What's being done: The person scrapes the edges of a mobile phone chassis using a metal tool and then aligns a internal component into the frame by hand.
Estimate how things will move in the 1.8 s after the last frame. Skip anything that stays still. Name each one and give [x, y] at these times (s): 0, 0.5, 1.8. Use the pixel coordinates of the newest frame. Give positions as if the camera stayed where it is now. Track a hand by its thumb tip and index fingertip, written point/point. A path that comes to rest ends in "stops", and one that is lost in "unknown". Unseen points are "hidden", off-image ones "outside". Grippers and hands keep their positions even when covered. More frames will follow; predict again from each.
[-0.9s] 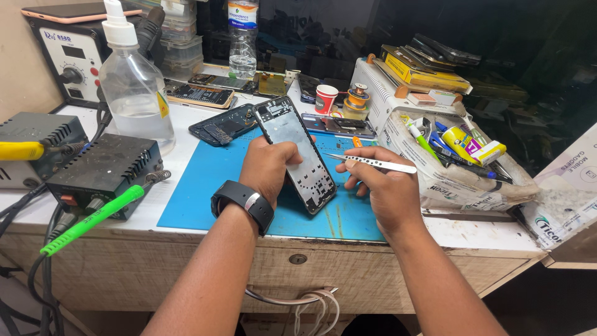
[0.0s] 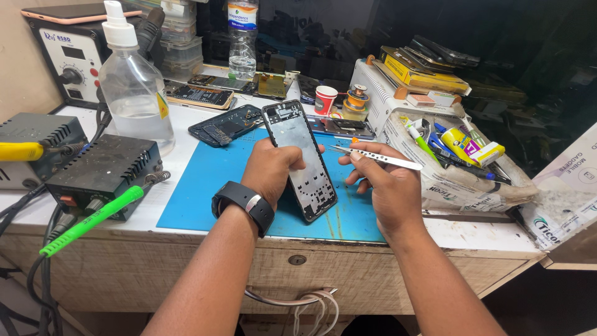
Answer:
black phone chassis with silver plate: [299, 159] [291, 150] [283, 145]
metal tweezers: [379, 157] [382, 163] [367, 172]
left hand: [297, 159]/[315, 150] [293, 151]/[310, 136] [288, 146]/[298, 133]
right hand: [356, 155]/[350, 146] [360, 158]/[352, 150] [339, 178]/[338, 176]

